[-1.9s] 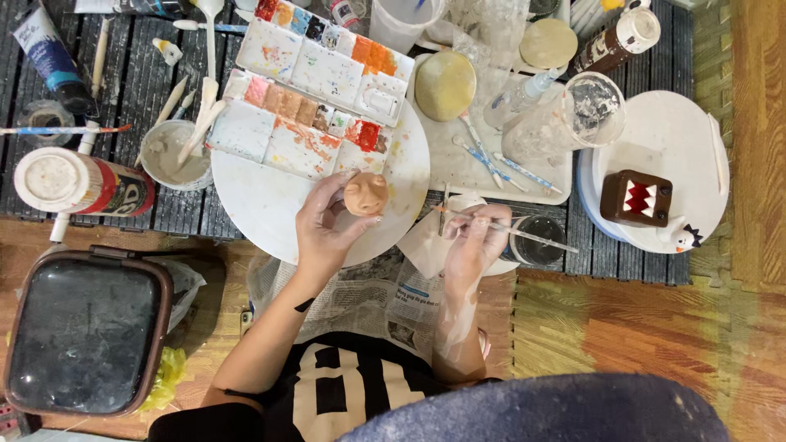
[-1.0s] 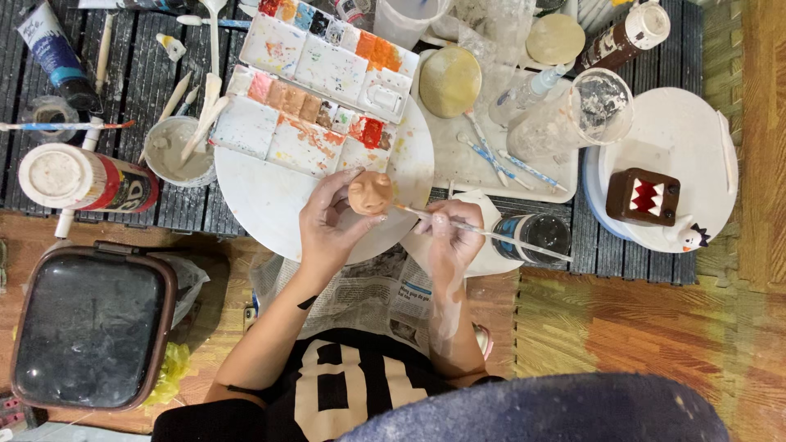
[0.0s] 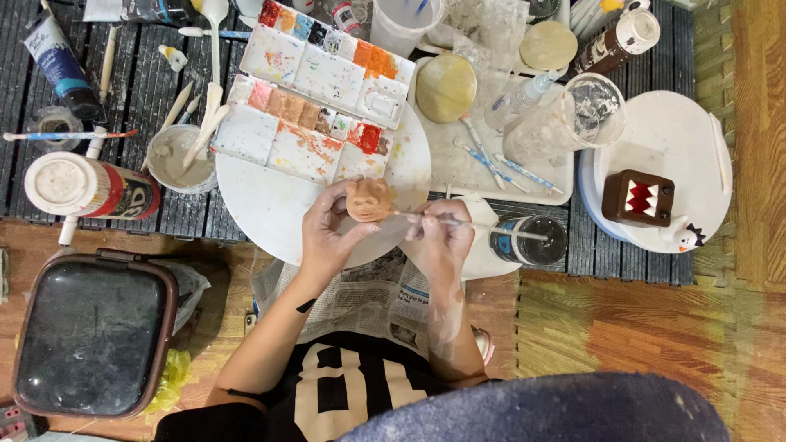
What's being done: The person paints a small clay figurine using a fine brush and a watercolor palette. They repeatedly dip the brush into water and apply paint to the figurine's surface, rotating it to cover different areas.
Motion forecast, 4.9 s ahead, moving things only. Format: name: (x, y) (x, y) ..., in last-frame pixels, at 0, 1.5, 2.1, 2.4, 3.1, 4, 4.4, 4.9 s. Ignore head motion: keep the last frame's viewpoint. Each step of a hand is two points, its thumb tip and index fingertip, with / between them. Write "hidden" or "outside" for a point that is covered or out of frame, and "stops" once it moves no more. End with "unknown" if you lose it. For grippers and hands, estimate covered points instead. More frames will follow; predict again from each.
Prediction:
small tan clay figurine: (370, 200) (272, 217) (297, 222) (318, 215) (318, 215) (318, 215) (320, 207) (317, 203)
fine paintbrush with long silvery handle: (469, 225) (401, 234) (400, 241) (412, 229) (428, 221) (498, 246) (427, 211) (422, 209)
left hand: (377, 229)/(356, 185) (292, 234)/(255, 195) (304, 256)/(266, 211) (293, 248)/(268, 225) (282, 244)/(285, 236) (313, 238)/(289, 203) (319, 233)/(302, 184) (315, 222)/(303, 185)
right hand: (430, 214)/(432, 211) (392, 233)/(388, 215) (388, 223)/(384, 201) (401, 212)/(398, 190) (419, 210)/(412, 191) (466, 217)/(470, 213) (420, 204)/(418, 197) (417, 206)/(413, 200)

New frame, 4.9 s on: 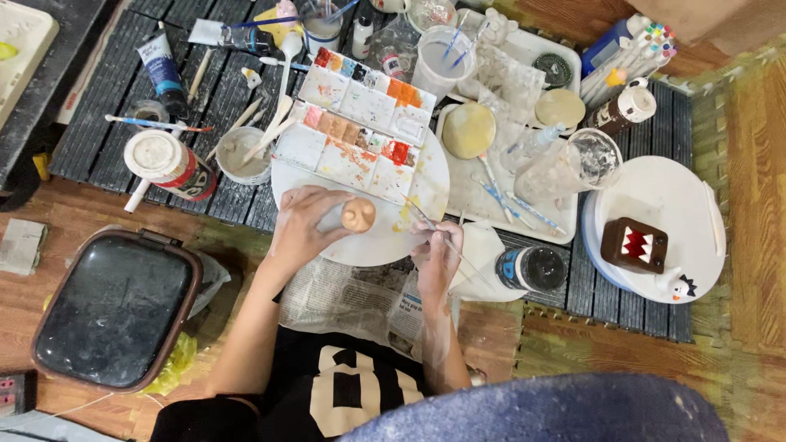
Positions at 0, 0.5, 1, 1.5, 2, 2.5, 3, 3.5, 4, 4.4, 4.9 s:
small tan clay figurine: (357, 215) (355, 215) (349, 210) (346, 208) (347, 211) (347, 211) (345, 213) (346, 213) (346, 216) stops
fine paintbrush with long silvery handle: (442, 237) (441, 235) (443, 235) (446, 238) (450, 245) (412, 223) (418, 192) (410, 196) (445, 175) (393, 148) (424, 164)
left hand: (350, 234)/(348, 199) (352, 230)/(341, 200) (350, 222)/(333, 197) (349, 224)/(331, 196) (352, 228)/(329, 201) stops
right hand: (438, 233)/(435, 228) (438, 232)/(435, 228) (440, 232)/(437, 228) (435, 231)/(433, 229) (439, 238)/(436, 235) (408, 219)/(407, 216) (384, 194)/(386, 197) (416, 181)/(414, 186) (453, 165)/(446, 165) (372, 141)/(378, 137) (417, 165)/(413, 158)

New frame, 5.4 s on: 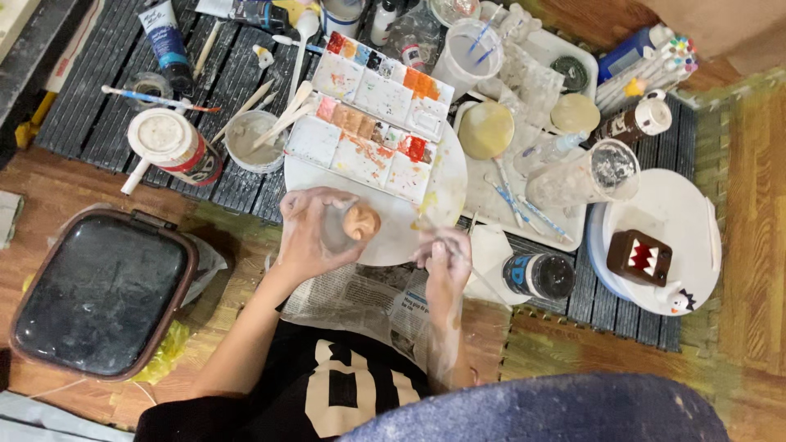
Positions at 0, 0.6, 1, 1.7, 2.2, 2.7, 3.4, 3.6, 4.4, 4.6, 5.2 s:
fine paintbrush with long silvery handle: (461, 260) (452, 275) (449, 277) (450, 275) (458, 260) (437, 258) (437, 257) (445, 255) (456, 233) (453, 233) (443, 247)
left hand: (364, 245)/(343, 203) (385, 238)/(345, 206) (383, 237)/(345, 207) (384, 240)/(337, 204) (354, 237)/(330, 190) (362, 236)/(338, 188) (362, 237)/(342, 189) (362, 238)/(343, 190) (351, 232)/(347, 178) (337, 232)/(337, 186) (362, 235)/(347, 183)
right hand: (442, 244)/(442, 232) (425, 260)/(426, 255) (421, 260)/(424, 252) (422, 257)/(421, 253) (440, 250)/(436, 246) (395, 247)/(399, 241) (397, 240)/(402, 236) (402, 240)/(406, 237) (457, 232)/(450, 223) (450, 229)/(447, 221) (420, 235)/(421, 229)

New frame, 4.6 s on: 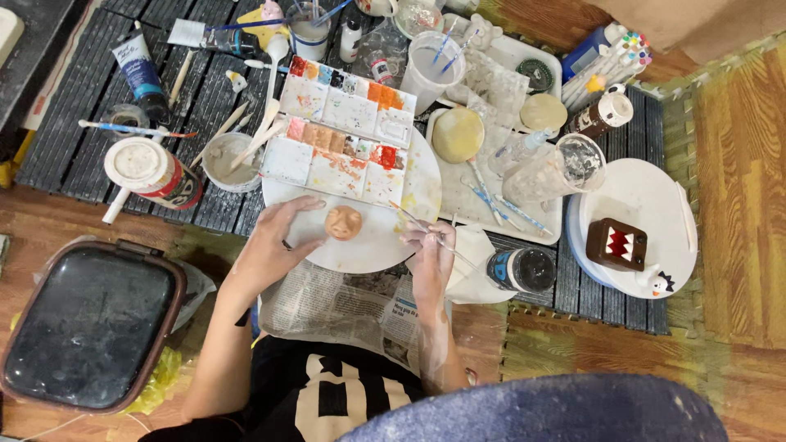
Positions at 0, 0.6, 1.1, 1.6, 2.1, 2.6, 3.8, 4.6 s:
small tan clay figurine: (344, 222) (345, 221) (345, 222) (345, 222) (343, 216) (349, 216) (344, 225) (354, 251)
fine paintbrush with long silvery handle: (435, 238) (426, 253) (435, 252) (441, 249) (456, 252) (447, 180) (471, 227) (445, 136)
left hand: (320, 246)/(317, 200) (346, 247)/(326, 198) (347, 246)/(325, 196) (344, 241)/(326, 196) (341, 226)/(325, 199) (340, 220)/(330, 199) (352, 247)/(316, 190) (342, 270)/(314, 213)
right hand: (431, 235)/(428, 227) (402, 243)/(404, 237) (409, 243)/(412, 237) (430, 248)/(432, 241) (427, 242)/(428, 234) (421, 181)/(416, 187) (448, 215)/(448, 209) (439, 126)/(440, 125)

